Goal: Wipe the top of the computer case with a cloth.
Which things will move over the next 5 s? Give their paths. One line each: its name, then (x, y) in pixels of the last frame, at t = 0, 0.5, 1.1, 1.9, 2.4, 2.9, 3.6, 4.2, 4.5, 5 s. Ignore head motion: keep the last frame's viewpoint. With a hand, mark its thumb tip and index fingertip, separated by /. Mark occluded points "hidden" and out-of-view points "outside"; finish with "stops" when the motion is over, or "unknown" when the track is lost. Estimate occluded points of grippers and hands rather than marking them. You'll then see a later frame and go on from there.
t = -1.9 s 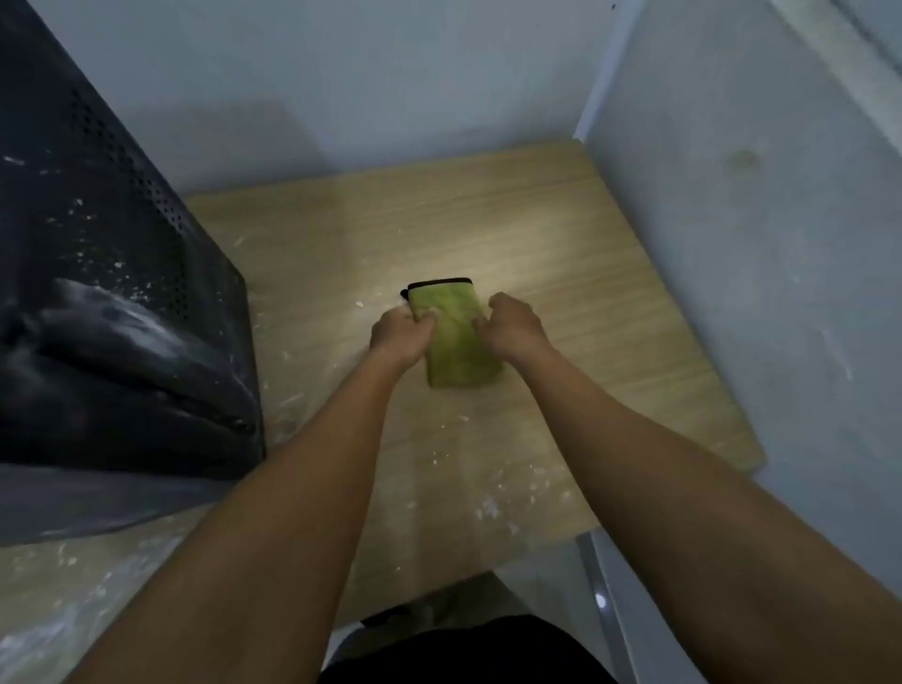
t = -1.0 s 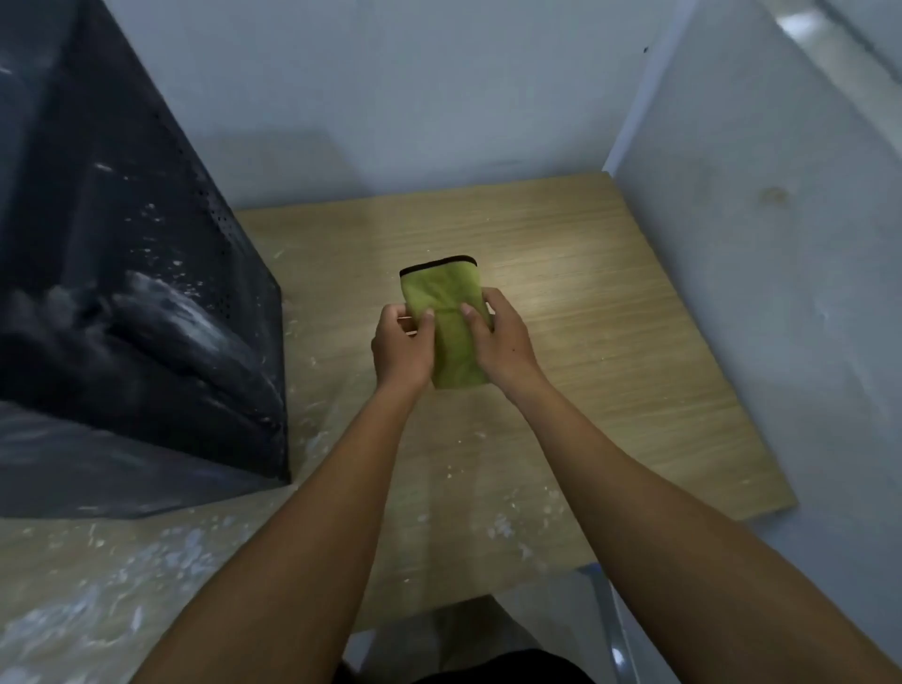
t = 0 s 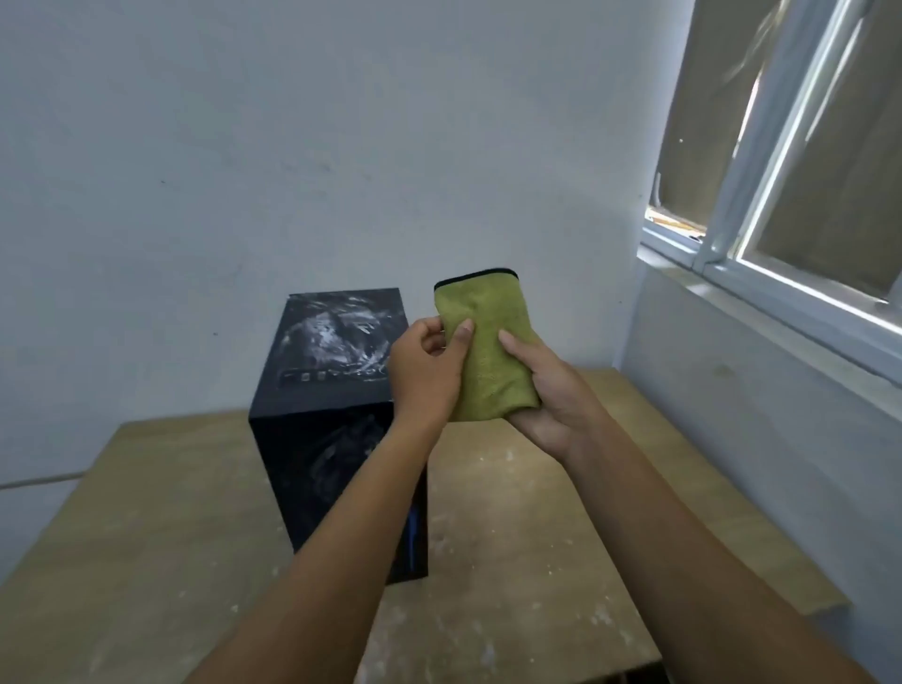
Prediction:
yellow-green cloth with black trim: (486, 344) (433, 341) (386, 365) (361, 365) (371, 348) (393, 364) (362, 375) (352, 352) (384, 366) (350, 353)
left hand: (465, 318)/(459, 320) (389, 379)/(347, 342) (376, 406)/(323, 347) (352, 424)/(326, 352) (356, 420)/(325, 345) stops
right hand: (495, 333)/(477, 320) (451, 333)/(418, 331) (382, 382)/(370, 359) (353, 379)/(361, 373) (369, 356)/(379, 354) (389, 377)/(382, 363) (360, 392)/(353, 382) (346, 366)/(354, 362) (381, 382)/(372, 368) (342, 366)/(355, 365)

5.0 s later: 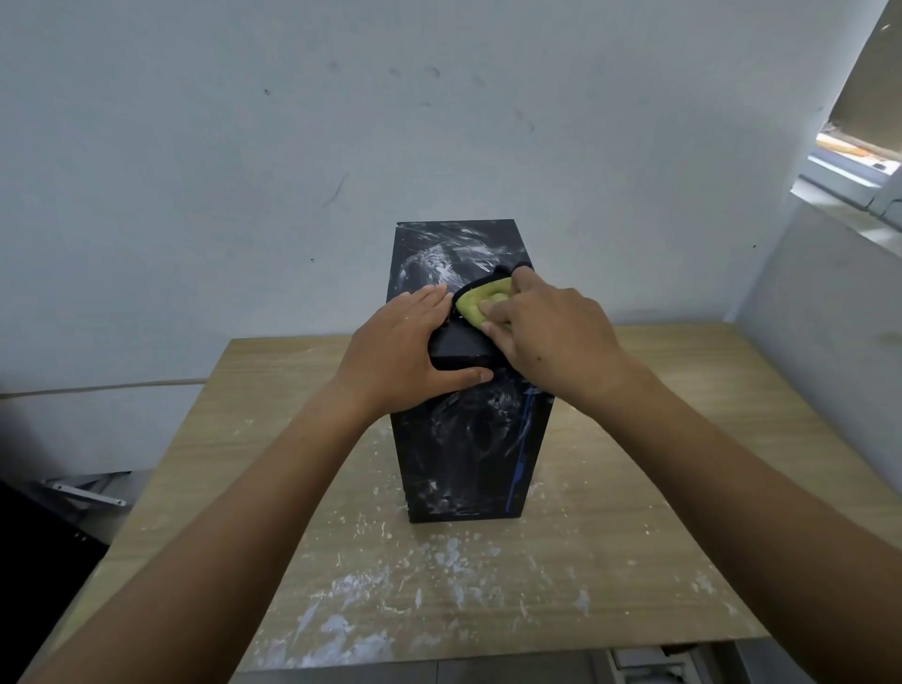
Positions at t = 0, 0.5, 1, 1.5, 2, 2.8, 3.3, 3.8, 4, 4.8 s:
yellow-green cloth with black trim: (485, 298) (504, 308) (502, 313) (487, 306) (493, 297) (499, 313) (513, 315) (530, 310) (505, 299) (493, 295)
right hand: (479, 312)/(486, 310) (508, 325)/(497, 301) (502, 355)/(492, 312) (489, 337)/(482, 317) (489, 315)/(500, 320) (498, 333)/(496, 319) (498, 345)/(490, 300) (526, 333)/(526, 318) (482, 320)/(504, 317) (489, 316)/(496, 313)

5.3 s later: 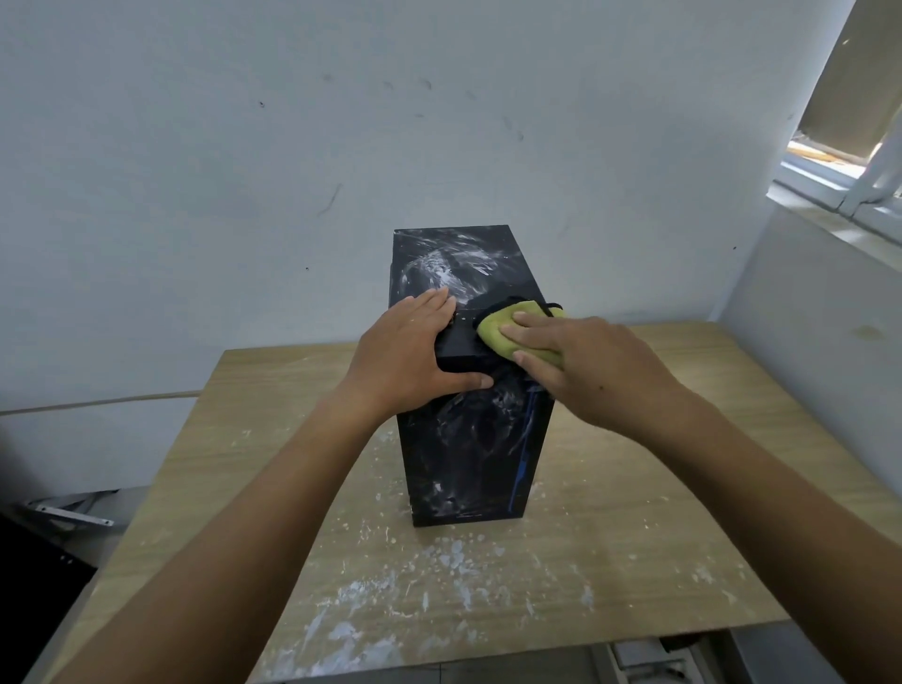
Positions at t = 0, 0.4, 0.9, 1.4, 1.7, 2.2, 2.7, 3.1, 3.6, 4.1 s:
yellow-green cloth with black trim: (513, 327) (483, 304) (536, 322) (485, 318) (531, 326) (483, 309) (523, 306) (482, 319) (519, 306) (491, 328)
left hand: (495, 378)/(457, 283) (495, 379)/(455, 283) (498, 377)/(457, 281) (495, 378)/(457, 281) (496, 377)/(456, 282) (495, 376)/(457, 281) (497, 375)/(458, 279) (494, 374)/(456, 281) (495, 377)/(455, 282) (477, 380)/(436, 288)
right hand: (512, 348)/(492, 317) (479, 321)/(479, 315) (530, 340)/(513, 311) (478, 337)/(468, 319) (527, 343)/(508, 317) (476, 329)/(469, 313) (522, 318)/(512, 299) (473, 337)/(461, 314) (516, 321)/(504, 306) (490, 351)/(467, 325)

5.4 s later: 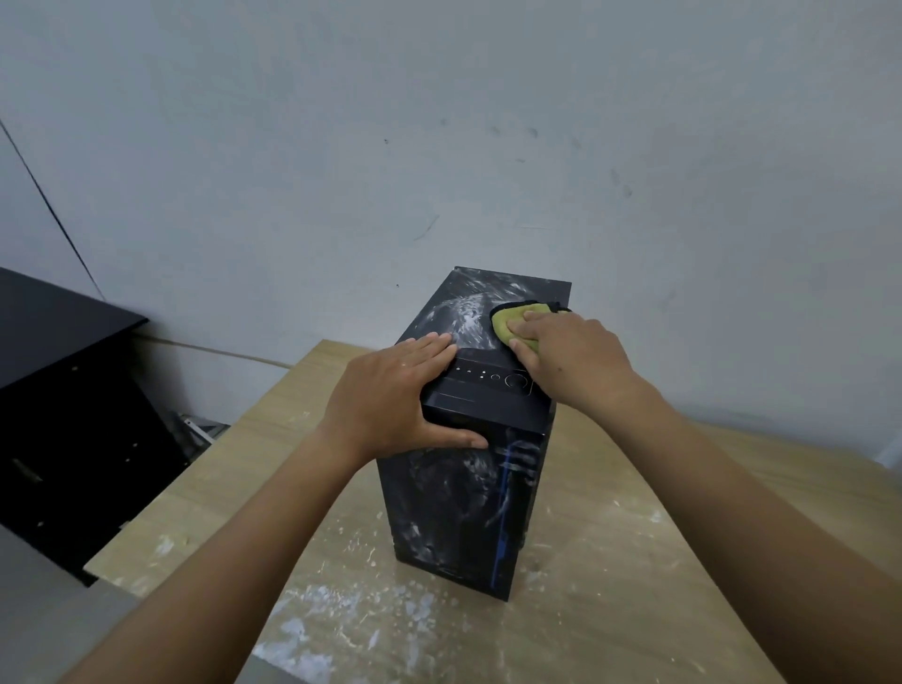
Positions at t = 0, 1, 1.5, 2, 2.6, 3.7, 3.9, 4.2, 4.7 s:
yellow-green cloth with black trim: (519, 320) (516, 334) (453, 363) (479, 396) (386, 389) (482, 362) (404, 351) (421, 383) (419, 334)
left hand: (490, 438)/(450, 361) (460, 433)/(430, 334) (447, 437)/(402, 377) (443, 434)/(411, 367) (432, 424)/(415, 373) (440, 427)/(412, 345) (429, 416)/(413, 361) (434, 427)/(417, 354) (435, 424)/(416, 343)
right hand: (514, 337)/(511, 336) (511, 352)/(499, 334) (441, 382)/(447, 377) (465, 416)/(463, 385) (369, 413)/(375, 378) (467, 376)/(476, 376) (392, 370)/(398, 368) (406, 404)/(411, 374) (419, 351)/(425, 356)

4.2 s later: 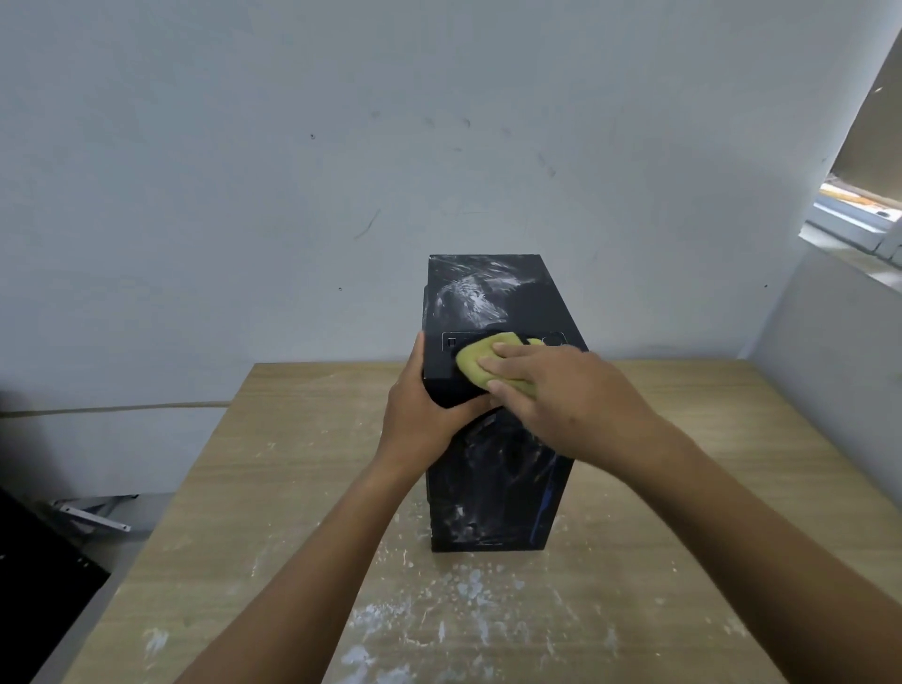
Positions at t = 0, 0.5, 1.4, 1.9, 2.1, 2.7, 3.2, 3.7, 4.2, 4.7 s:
yellow-green cloth with black trim: (490, 358) (458, 317) (528, 328) (465, 322) (446, 338) (523, 319) (496, 334) (543, 324) (507, 316) (526, 321)
left hand: (499, 399)/(459, 337) (502, 395)/(460, 326) (502, 396)/(458, 328) (500, 397)/(459, 331) (492, 396)/(458, 339) (495, 398)/(453, 321) (495, 400)/(446, 322) (505, 396)/(479, 341) stops
right hand: (488, 379)/(470, 354) (467, 332)/(463, 337) (525, 342)/(512, 324) (460, 338)/(461, 340) (443, 355)/(432, 344) (520, 334)/(522, 339) (491, 347)/(476, 331) (544, 338)/(527, 327) (512, 333)/(492, 322) (528, 336)/(508, 325)

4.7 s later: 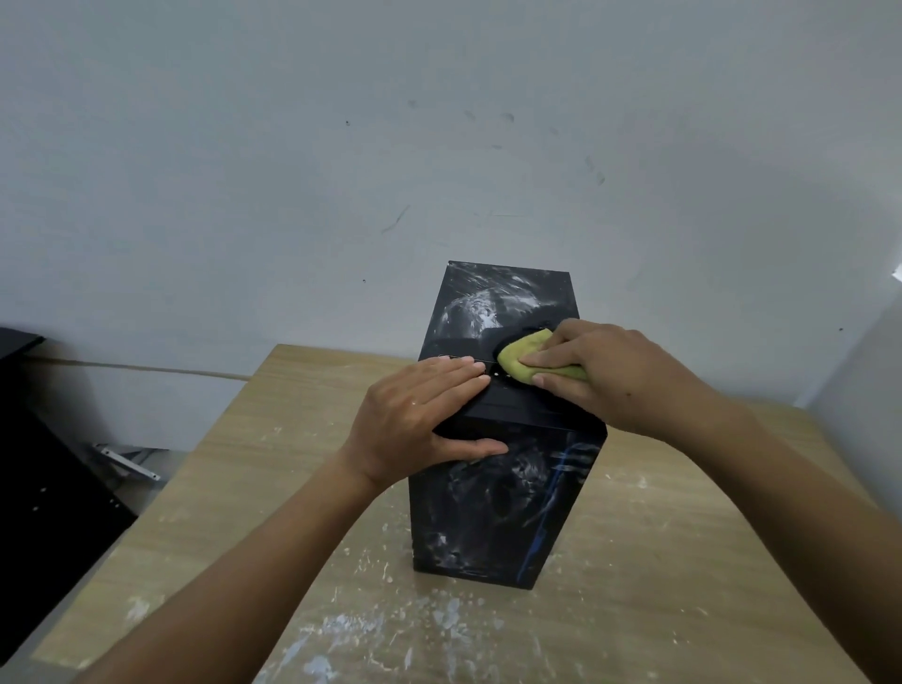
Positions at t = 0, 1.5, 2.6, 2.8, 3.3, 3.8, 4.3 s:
yellow-green cloth with black trim: (531, 355) (533, 352) (467, 324) (529, 343) (543, 330) (549, 328) (564, 311)
left hand: (504, 433)/(477, 372) (504, 434)/(479, 374) (505, 434)/(481, 372) (513, 440)/(484, 378) (525, 450)/(501, 330) stops
right hand: (531, 373)/(512, 356) (545, 373)/(518, 360) (473, 339)/(456, 328) (534, 362)/(512, 348) (549, 339)/(529, 326) (549, 346)/(535, 333) (566, 321)/(555, 309)

